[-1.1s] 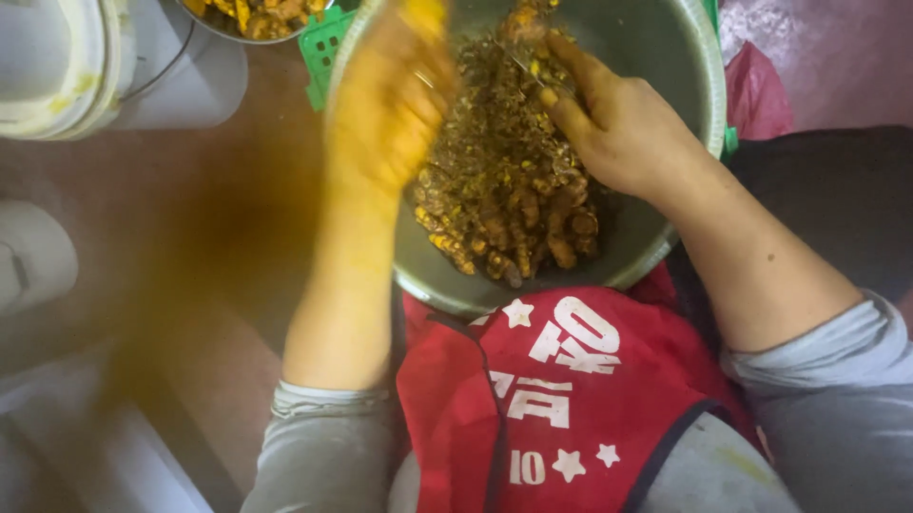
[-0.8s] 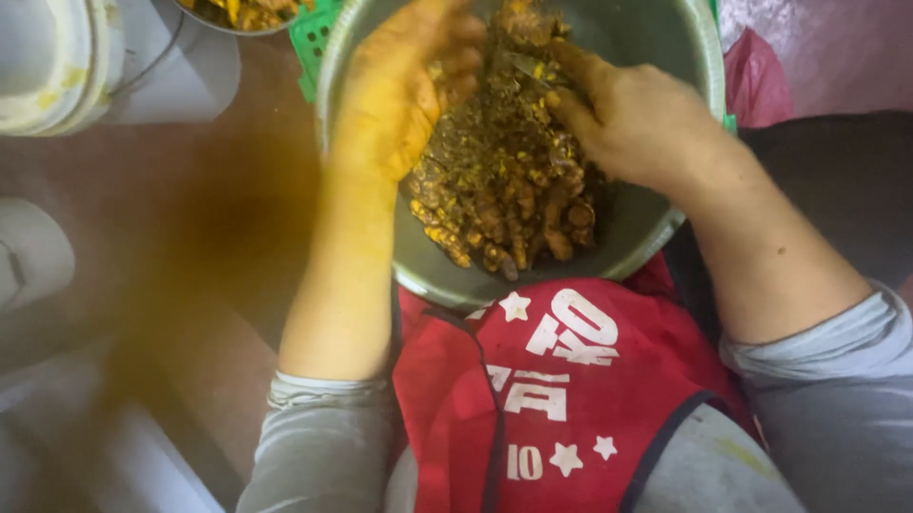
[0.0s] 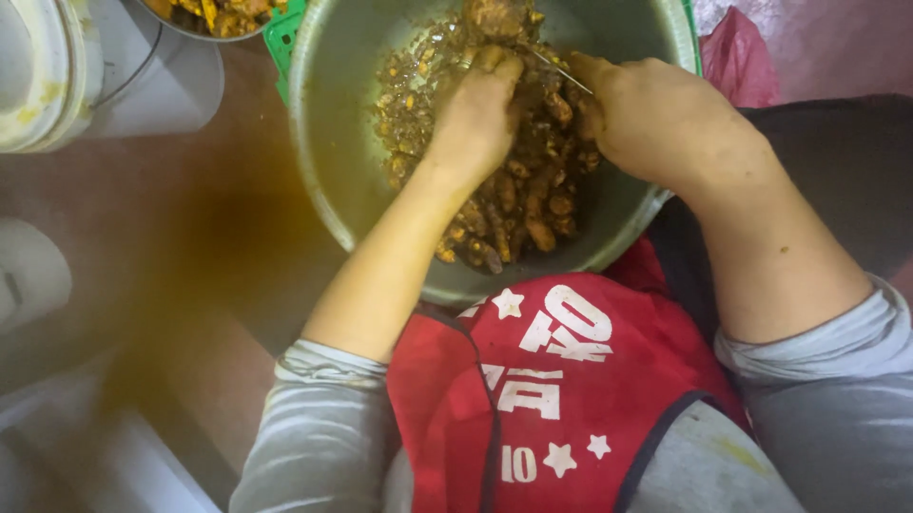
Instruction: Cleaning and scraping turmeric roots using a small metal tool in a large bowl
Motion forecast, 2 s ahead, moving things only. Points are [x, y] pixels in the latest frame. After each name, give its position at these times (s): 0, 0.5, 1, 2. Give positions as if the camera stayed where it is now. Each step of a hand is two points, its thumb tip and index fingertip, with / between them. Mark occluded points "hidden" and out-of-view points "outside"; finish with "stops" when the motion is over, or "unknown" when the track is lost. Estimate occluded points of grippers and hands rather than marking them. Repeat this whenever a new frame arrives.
small metal knife: [559, 70] [526, 31] [506, 71] [497, 53]
long turmeric root: [489, 60] [443, 60] [458, 72] [459, 89]
left hand: [489, 112]/[521, 80] [432, 7]/[449, 17] outside/[483, 8] outside/[491, 10]
right hand: [592, 109]/[568, 62] [560, 65]/[561, 51] [555, 118]/[547, 103] [546, 87]/[545, 73]

